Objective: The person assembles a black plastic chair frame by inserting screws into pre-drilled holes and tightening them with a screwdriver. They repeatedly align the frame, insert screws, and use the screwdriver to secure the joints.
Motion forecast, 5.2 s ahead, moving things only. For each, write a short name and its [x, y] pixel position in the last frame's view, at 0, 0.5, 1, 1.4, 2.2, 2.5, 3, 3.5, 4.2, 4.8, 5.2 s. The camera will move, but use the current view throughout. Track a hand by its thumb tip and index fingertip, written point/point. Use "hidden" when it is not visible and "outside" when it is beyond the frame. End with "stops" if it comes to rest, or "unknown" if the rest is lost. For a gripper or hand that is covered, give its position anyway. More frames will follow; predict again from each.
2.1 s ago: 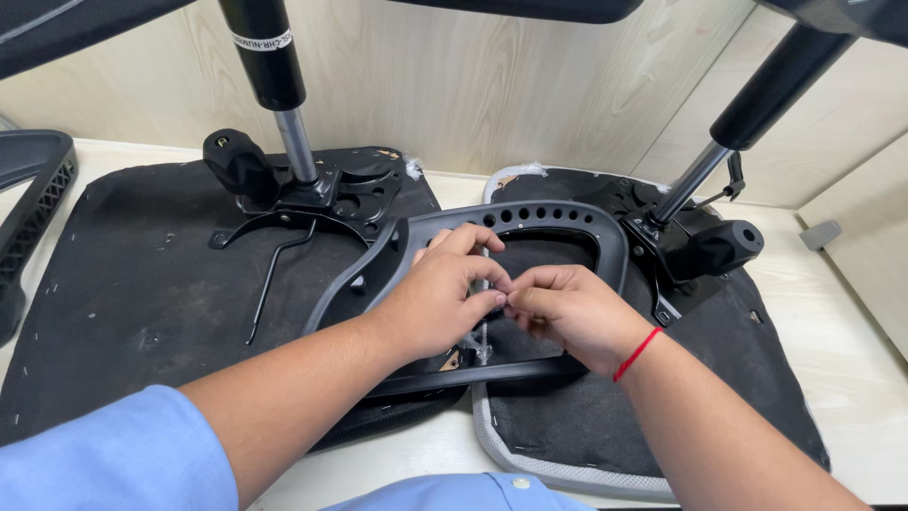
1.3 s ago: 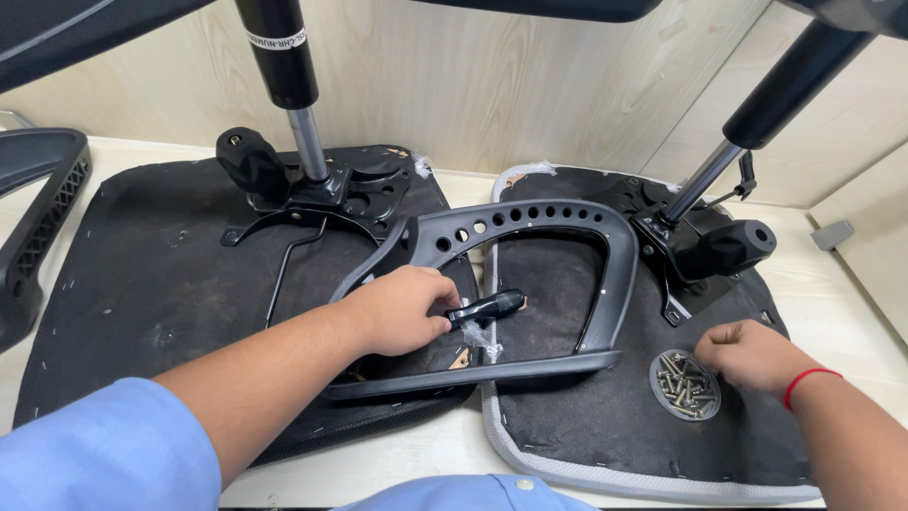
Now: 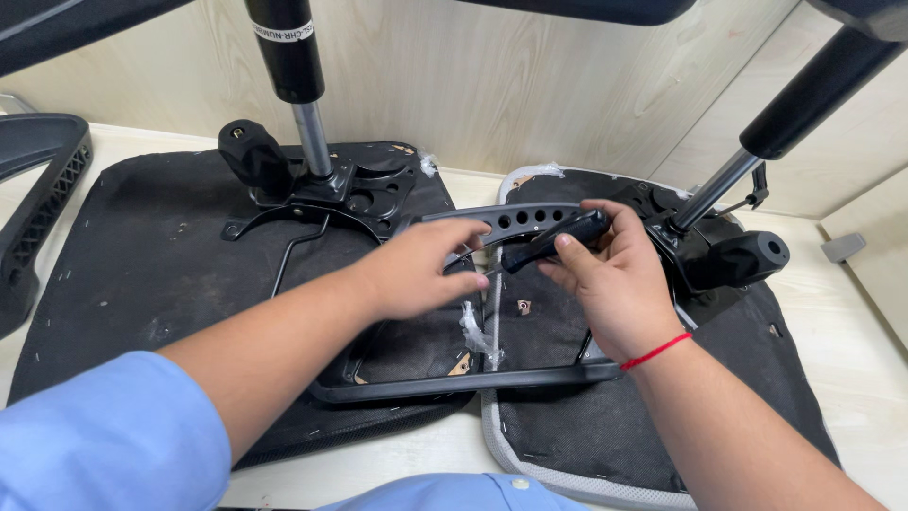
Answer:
black plastic armrest frame with holes: [494, 221] [447, 239] [431, 226] [445, 212] [451, 216] [456, 218] [468, 214] [474, 210] [479, 218] [454, 215] [435, 220]
black-handled screwdriver: [528, 251] [440, 284] [428, 264] [385, 273] [371, 277] [375, 279] [386, 287] [389, 295] [378, 274] [348, 272] [289, 278]
small metal screw: hidden [325, 351] [325, 351] [325, 351] [293, 330] [302, 329] [323, 331] [326, 338] hidden hidden hidden
left hand: [480, 284]/[485, 232] [352, 335]/[338, 315] [358, 259]/[363, 276] [349, 256]/[364, 269] [346, 254]/[363, 272] [352, 252]/[362, 273] [352, 252]/[361, 279] [350, 260]/[356, 288] [326, 255]/[354, 274] [324, 257]/[352, 273] [324, 256]/[349, 269]
right hand: [563, 237]/[577, 205] [464, 275]/[474, 226] [454, 258]/[467, 208] [402, 265]/[410, 216] [384, 275]/[387, 218] [388, 279]/[393, 221] [398, 287]/[404, 230] [406, 300]/[411, 241] [398, 271]/[406, 212] [358, 268]/[355, 195] [306, 287]/[241, 220]

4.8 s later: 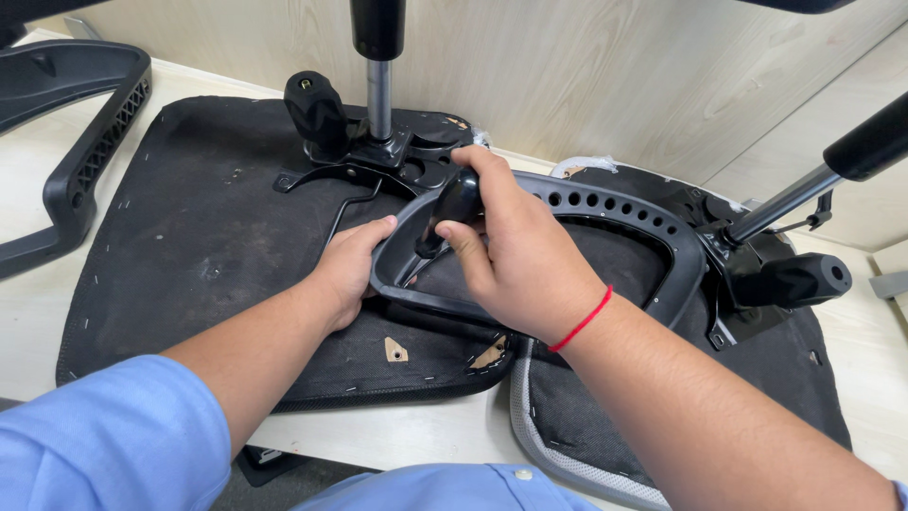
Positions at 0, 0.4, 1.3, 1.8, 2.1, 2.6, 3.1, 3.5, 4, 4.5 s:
black plastic armrest frame with holes: [545, 193] [527, 196] [545, 193] [545, 193] [544, 192] [547, 196] [547, 197] [561, 195] [560, 193] [547, 191]
black-handled screwdriver: [436, 234] [384, 230] [383, 225] [396, 232] [394, 233] [407, 236] [405, 231] [406, 227] [401, 228] [393, 227]
right hand: [446, 231]/[456, 157] [397, 242]/[349, 164] [383, 220]/[349, 190] [392, 216]/[364, 189] [384, 219]/[365, 187] [390, 212]/[371, 173] [400, 203]/[382, 174] [394, 204]/[382, 173] [404, 205]/[388, 173] [396, 210]/[383, 172]

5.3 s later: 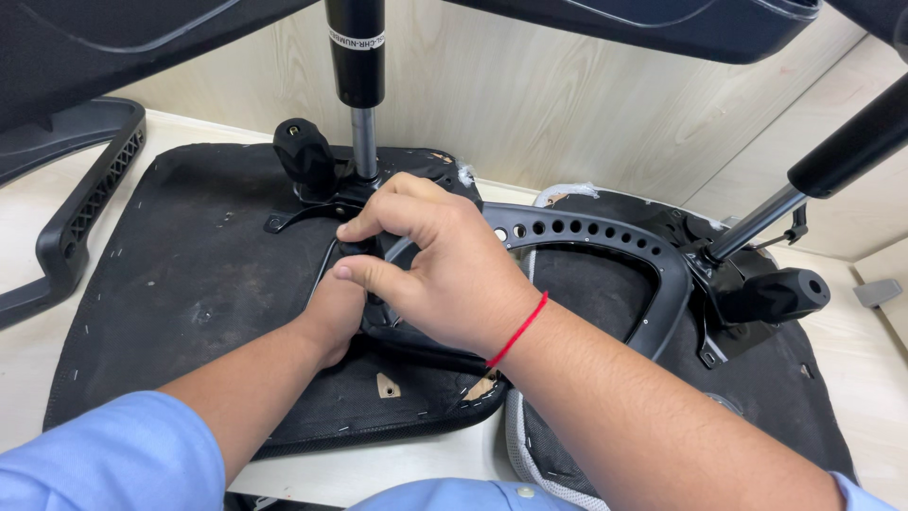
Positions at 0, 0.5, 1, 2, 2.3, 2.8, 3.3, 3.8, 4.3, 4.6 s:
black plastic armrest frame with holes: [528, 226] [532, 226] [531, 226] [536, 229] [538, 231] [542, 231] [534, 233] [549, 237] [503, 244] [663, 261]
black-handled screwdriver: [369, 251] [374, 249] [371, 251] [377, 275] [386, 255] [407, 270] [406, 278] [425, 292] [503, 259] [545, 253]
small metal screw: hidden hidden hidden [400, 326] [401, 329] [404, 326] [400, 333] [401, 343] [446, 302] [463, 286]
left hand: [381, 274]/[403, 281] [381, 266]/[401, 279] [383, 266]/[398, 280] [381, 264]/[403, 279] [382, 272]/[407, 281] [389, 257]/[398, 281] [381, 262]/[403, 279] [378, 274]/[386, 287] [415, 306]/[414, 275] [468, 298]/[467, 275]
right hand: [343, 271]/[344, 242] [349, 262]/[358, 230] [364, 271]/[351, 234] [371, 264]/[355, 231] [361, 269]/[364, 235] [411, 261]/[391, 219] [404, 271]/[378, 222] [425, 281]/[414, 237] [521, 247]/[529, 201] [576, 234]/[592, 189]

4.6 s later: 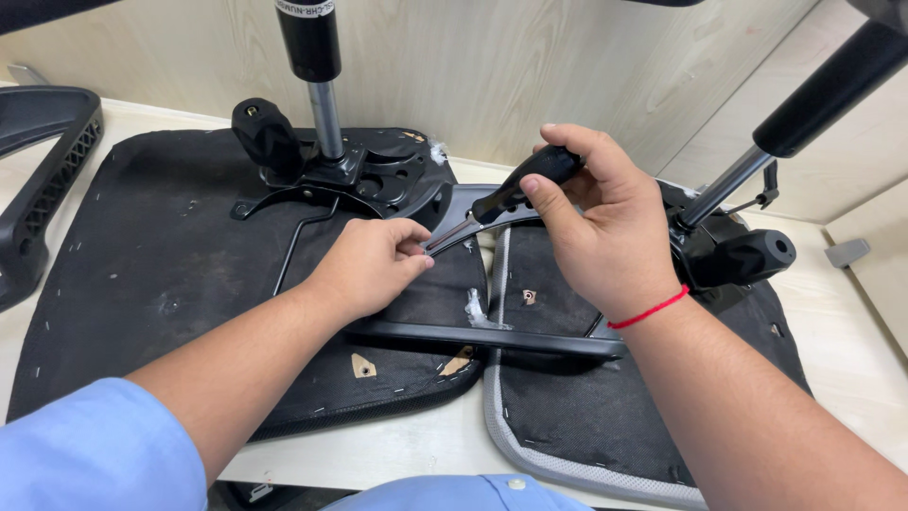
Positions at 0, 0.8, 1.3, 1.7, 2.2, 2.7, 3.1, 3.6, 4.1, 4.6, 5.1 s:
black plastic armrest frame with holes: [475, 200] [475, 200] [475, 200] [475, 200] [475, 200] [475, 200] [475, 200] [545, 184] [539, 185] [516, 188] [509, 184]
black-handled screwdriver: [495, 206] [532, 230] [553, 206] [601, 240] [592, 261] [588, 270] [590, 277] [591, 240] [599, 224] [546, 191] [541, 188]
small metal screw: [424, 251] [499, 261] [556, 268] hidden hidden hidden hidden hidden hidden hidden hidden
left hand: [430, 262]/[429, 240] [523, 276]/[521, 278] [554, 278]/[544, 267] [595, 325]/[595, 301] [567, 293]/[575, 273] [581, 294]/[576, 269] [572, 301]/[577, 268] [416, 267]/[416, 180] [402, 280]/[412, 193] [442, 251]/[452, 202] [445, 254]/[460, 222]
right hand: [525, 185]/[539, 137] [550, 216]/[564, 184] [562, 267]/[547, 276] [628, 288]/[625, 296] [702, 368]/[719, 373] [686, 290]/[684, 298] [629, 266]/[618, 258] [631, 221]/[635, 215] [637, 210]/[645, 201] [560, 179]/[584, 160] [552, 178]/[578, 157]

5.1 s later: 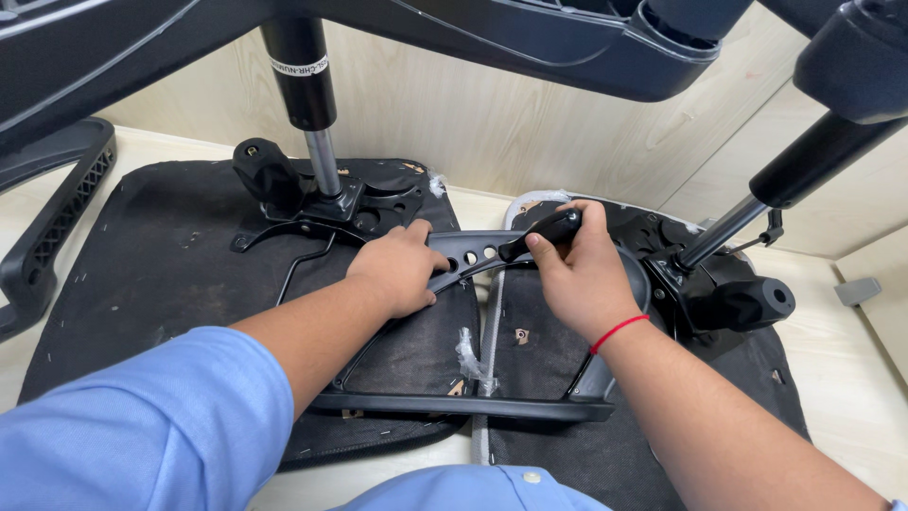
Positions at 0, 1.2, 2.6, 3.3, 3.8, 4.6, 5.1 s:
black plastic armrest frame with holes: [485, 246] [454, 248] [497, 258] [499, 249] [493, 249] [497, 249] [504, 248]
black-handled screwdriver: [521, 246] [484, 223] stops
left hand: [429, 304]/[446, 271] [430, 304]/[446, 279] [493, 250]/[478, 221] [477, 242]/[490, 214] [478, 248]/[483, 213] [480, 249]/[483, 220] [475, 245]/[490, 221]
right hand: [531, 237]/[558, 216] [448, 222]/[469, 187] [492, 206]/[494, 198] [497, 202]/[497, 167] [487, 210]/[485, 191] [504, 204]/[482, 174] [502, 209]/[483, 177]

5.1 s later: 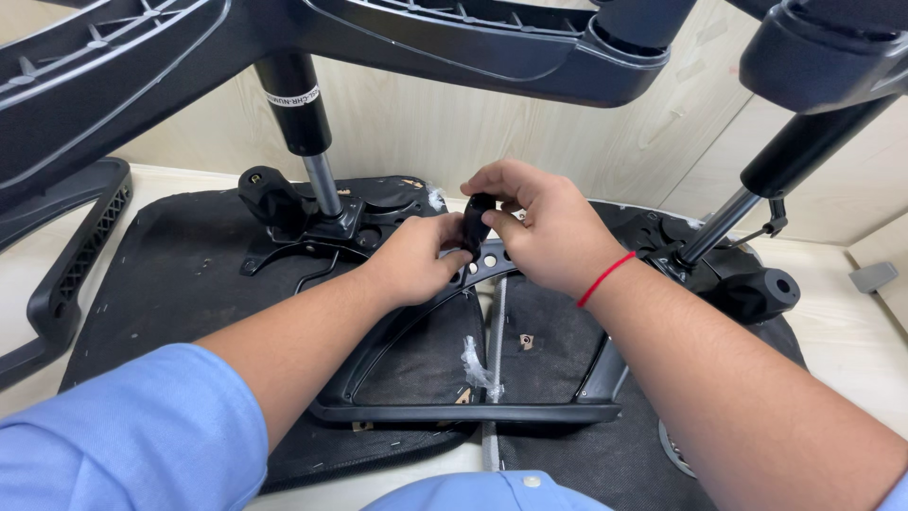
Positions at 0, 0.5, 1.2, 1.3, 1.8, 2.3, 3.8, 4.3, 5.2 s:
black plastic armrest frame with holes: [494, 257] [493, 258] [492, 258] [485, 267] [480, 274] [488, 266] [484, 265] [485, 264] [492, 267]
black-handled screwdriver: [474, 231] [469, 232] [474, 231] [472, 237] [476, 243] [476, 240] [473, 242] [472, 241] [495, 245]
left hand: [468, 256]/[481, 232] [463, 260]/[472, 237] [471, 262]/[470, 240] [473, 268]/[465, 246] [478, 271]/[465, 248] [472, 267]/[475, 235] [473, 270]/[469, 242] [465, 269]/[470, 244] [453, 310]/[463, 248]
right hand: [487, 220]/[467, 190] [480, 218]/[472, 187] [485, 212]/[471, 189] [477, 225]/[472, 211] [470, 232]/[476, 218] [476, 221]/[482, 209] [471, 228]/[478, 213] [477, 226]/[474, 209] [500, 246]/[508, 217]

